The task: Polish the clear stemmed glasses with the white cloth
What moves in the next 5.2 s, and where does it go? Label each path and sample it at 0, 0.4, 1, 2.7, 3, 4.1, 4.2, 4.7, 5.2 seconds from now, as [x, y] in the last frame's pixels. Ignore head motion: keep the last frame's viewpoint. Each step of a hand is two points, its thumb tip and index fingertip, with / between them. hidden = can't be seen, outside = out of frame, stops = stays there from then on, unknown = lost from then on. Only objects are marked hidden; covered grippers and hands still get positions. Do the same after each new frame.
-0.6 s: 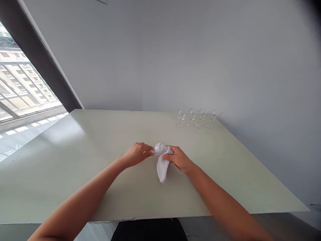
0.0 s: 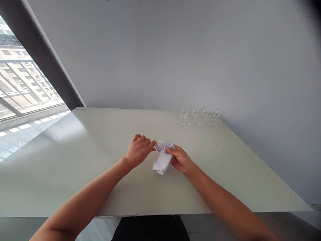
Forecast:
white cloth: [163, 159] [167, 157] [162, 149] [145, 152] [152, 153] [138, 122] [126, 130] [144, 172] [149, 170]
clear stemmed glass: [160, 146] [158, 149] [157, 149] [140, 138] [140, 136] [92, 121] [93, 120] [166, 119] [172, 116]
left hand: [154, 148]/[156, 144] [154, 151]/[151, 158] [154, 154]/[151, 158] [147, 137]/[147, 138] [143, 133]/[144, 133] [101, 117]/[90, 117] [103, 117]/[91, 115] [172, 121]/[166, 117] [176, 118]/[172, 113]
right hand: [167, 149]/[164, 147] [173, 157]/[165, 152] [162, 146]/[160, 151] [148, 157]/[142, 155] [150, 152]/[150, 147] [125, 129]/[127, 124] [115, 144]/[116, 136] [141, 195]/[132, 179] [144, 198]/[135, 180]

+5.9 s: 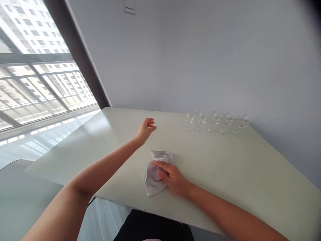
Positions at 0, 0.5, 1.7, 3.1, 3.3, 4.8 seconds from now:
white cloth: [157, 172] [146, 163] [100, 124] [93, 158] [133, 164] [228, 154]
left hand: [156, 128]/[154, 121] [122, 145]/[120, 141] [110, 125]/[107, 122] [99, 160]/[100, 153] [136, 167]/[139, 154] [130, 139]/[129, 134]
right hand: [159, 173]/[153, 163] [152, 154]/[145, 151] [181, 165]/[178, 163] unknown

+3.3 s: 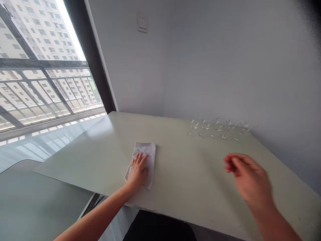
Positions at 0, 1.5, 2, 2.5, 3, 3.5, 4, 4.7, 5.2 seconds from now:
white cloth: [142, 164] [233, 158] [241, 197] [320, 217] [216, 184] stops
clear stemmed glass: [194, 127] [194, 127] [194, 127] [194, 127] [194, 127] [193, 126] [138, 119] [135, 119] [135, 119]
clear stemmed glass: [205, 127] [205, 127] [205, 127] [205, 127] [205, 127] [205, 127] [200, 135] [172, 138] [132, 130]
left hand: [145, 167]/[148, 155] [139, 141]/[137, 136] unknown
right hand: [215, 160]/[202, 156] [226, 159]/[224, 151] [228, 195]/[223, 178] [303, 202]/[312, 200] [218, 142]/[213, 140] [200, 129]/[200, 128] [193, 140]/[193, 140] [169, 147]/[169, 139] [184, 150]/[181, 147]

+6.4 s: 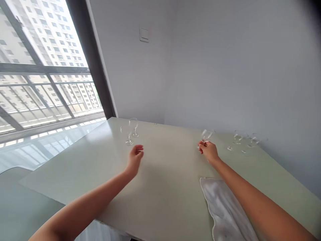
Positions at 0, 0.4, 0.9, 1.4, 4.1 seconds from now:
clear stemmed glass: [206, 138] [153, 152] [117, 145] [120, 141] [120, 141]
clear stemmed glass: [252, 143] [252, 143] [252, 143] [252, 143] [231, 139]
left hand: [143, 152]/[142, 147] [160, 162]/[158, 153] [124, 148]/[121, 144] [112, 150]/[107, 144] [92, 146]/[86, 141]
right hand: [197, 144]/[199, 143] [156, 165]/[154, 154] [190, 162]/[188, 156] [232, 151]/[235, 149] [221, 144]/[223, 143]

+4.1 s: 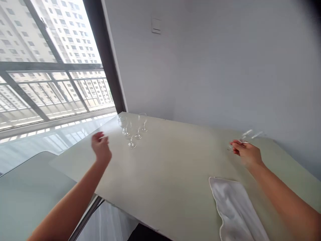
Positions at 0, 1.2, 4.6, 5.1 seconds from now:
white cloth: [236, 210] [236, 210] outside [202, 174]
clear stemmed glass: [246, 139] [112, 133] [116, 133] [116, 133]
left hand: [102, 138]/[97, 134] [118, 136]/[118, 137] unknown
right hand: [234, 144]/[236, 143] [251, 200]/[240, 194] [314, 232]/outside [194, 177]/[195, 162]

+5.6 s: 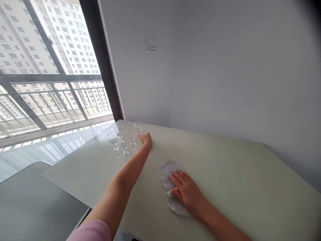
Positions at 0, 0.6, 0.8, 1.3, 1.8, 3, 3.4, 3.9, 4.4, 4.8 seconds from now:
white cloth: [174, 184] [175, 184] [175, 186] [199, 175] [178, 161] [191, 179] [190, 180] [192, 181] stops
clear stemmed glass: [138, 129] [153, 132] [160, 136] [168, 150] [173, 155] [184, 168] [186, 166] [188, 165] [191, 166] [189, 171]
left hand: [147, 132]/[140, 131] [156, 134]/[154, 133] [164, 141]/[161, 140] [166, 155]/[165, 149] [175, 163]/[169, 146] [178, 172]/[178, 167] [177, 168]/[181, 162] [179, 168]/[181, 162] [181, 169]/[183, 163] [181, 173]/[181, 169]
right hand: [173, 190]/[169, 177] [165, 195]/[168, 176] [172, 185]/[171, 181] [208, 163]/[206, 162] [180, 170]/[178, 162] [191, 177]/[184, 170] [193, 168]/[186, 165] [193, 168]/[187, 168] [194, 171]/[191, 172] [193, 178]/[189, 179]

